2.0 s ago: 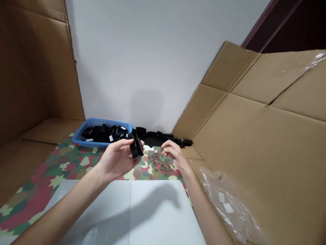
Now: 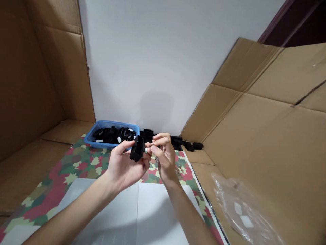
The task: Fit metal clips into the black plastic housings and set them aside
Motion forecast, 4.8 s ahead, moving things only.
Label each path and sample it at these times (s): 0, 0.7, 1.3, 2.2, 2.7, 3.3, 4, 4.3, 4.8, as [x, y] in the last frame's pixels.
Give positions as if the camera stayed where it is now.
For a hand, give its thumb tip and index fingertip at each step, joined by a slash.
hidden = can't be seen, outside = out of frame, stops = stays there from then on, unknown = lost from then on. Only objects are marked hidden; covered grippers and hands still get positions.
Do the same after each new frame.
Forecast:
black plastic housing: [138, 148] [137, 152] [151, 166] [151, 163] [150, 162] [144, 161] [140, 159] [137, 154] [139, 156]
small metal clip: [149, 146] [149, 151] [155, 146] [156, 148] [157, 148] hidden hidden hidden [152, 155]
left hand: [136, 142]/[144, 142] [137, 143]/[147, 147] [148, 163]/[160, 168] [146, 160]/[156, 162] [147, 159]/[159, 161] [147, 160]/[147, 166] [152, 158]/[144, 166] [148, 151]/[142, 160] [148, 154]/[142, 160]
right hand: [152, 146]/[151, 149] [155, 150]/[152, 155] [159, 146]/[156, 151] [160, 146]/[158, 155] [159, 146]/[161, 152] [151, 163]/[150, 159] [148, 163]/[146, 160] [147, 157]/[148, 154] [154, 157]/[153, 158]

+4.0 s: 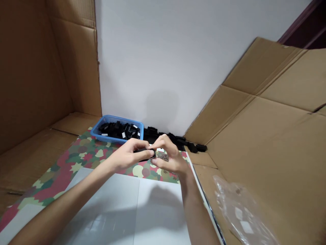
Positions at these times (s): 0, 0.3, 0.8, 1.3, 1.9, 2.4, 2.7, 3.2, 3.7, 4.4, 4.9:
black plastic housing: [145, 152] [142, 147] [143, 150] [144, 142] [185, 131] [195, 133] [195, 136] [181, 153] [182, 161] [170, 149] [159, 164]
small metal clip: hidden hidden hidden hidden hidden hidden [155, 147] [161, 151] [161, 153] [152, 149] hidden
left hand: [156, 152]/[148, 160] [153, 146]/[146, 154] [153, 148]/[146, 154] [150, 141]/[147, 148] [146, 146]/[146, 145] [144, 153]/[142, 152] [157, 147]/[152, 152] [162, 152]/[156, 154] [167, 155]/[158, 150] [155, 154]/[154, 146] [153, 160]/[160, 160]
right hand: [151, 157]/[150, 154] [151, 151]/[152, 149] [158, 152]/[157, 152] [156, 144]/[155, 144] [186, 130]/[180, 127] [198, 132]/[189, 127] [197, 138]/[193, 134] [182, 161]/[180, 147] [181, 168]/[182, 154] [175, 151]/[184, 141] [150, 163]/[155, 162]

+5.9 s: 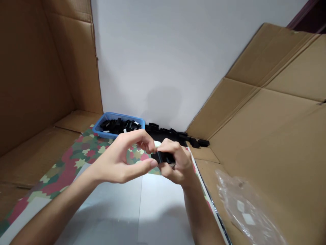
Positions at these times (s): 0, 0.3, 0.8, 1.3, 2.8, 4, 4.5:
black plastic housing: [164, 158] [164, 157] [161, 144] [163, 181] [168, 183] [167, 144] [167, 143]
small metal clip: hidden hidden hidden hidden [146, 217] [162, 139] [162, 139]
left hand: [155, 159]/[152, 156] [153, 156]/[152, 157] [153, 143]/[149, 143] [142, 197]/[145, 191] [145, 216]/[141, 221] [167, 140]/[162, 146] [168, 140]/[161, 145]
right hand: [160, 158]/[159, 158] [161, 157]/[159, 157] [158, 141]/[160, 141] [156, 177]/[159, 171] [170, 172]/[165, 172] [176, 127]/[162, 127] [175, 127]/[162, 127]

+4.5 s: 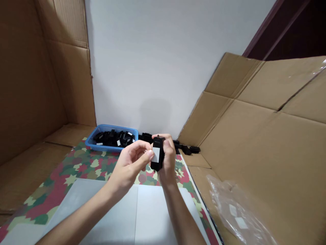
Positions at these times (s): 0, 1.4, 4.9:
black plastic housing: [158, 153] [163, 145] hidden
left hand: [158, 150]/[152, 155] [153, 157]/[149, 138] unknown
right hand: [164, 138]/[153, 139] [163, 132]/[152, 138] [162, 152]/[163, 153]

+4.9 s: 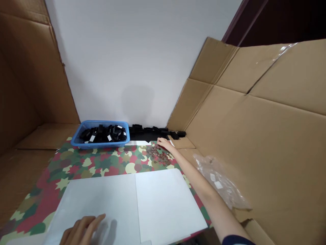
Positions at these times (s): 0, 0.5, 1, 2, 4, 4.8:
right hand: [154, 142]/[154, 143] [165, 150]/[166, 151] [164, 151]/[166, 154] [166, 158]/[167, 162] [170, 152]/[170, 157] [171, 154]/[171, 158]

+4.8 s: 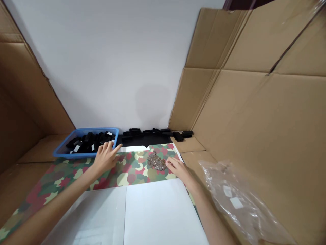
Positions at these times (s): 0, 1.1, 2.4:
right hand: [168, 162]/[169, 168] [168, 158]/[167, 162] [178, 130]/[181, 130]

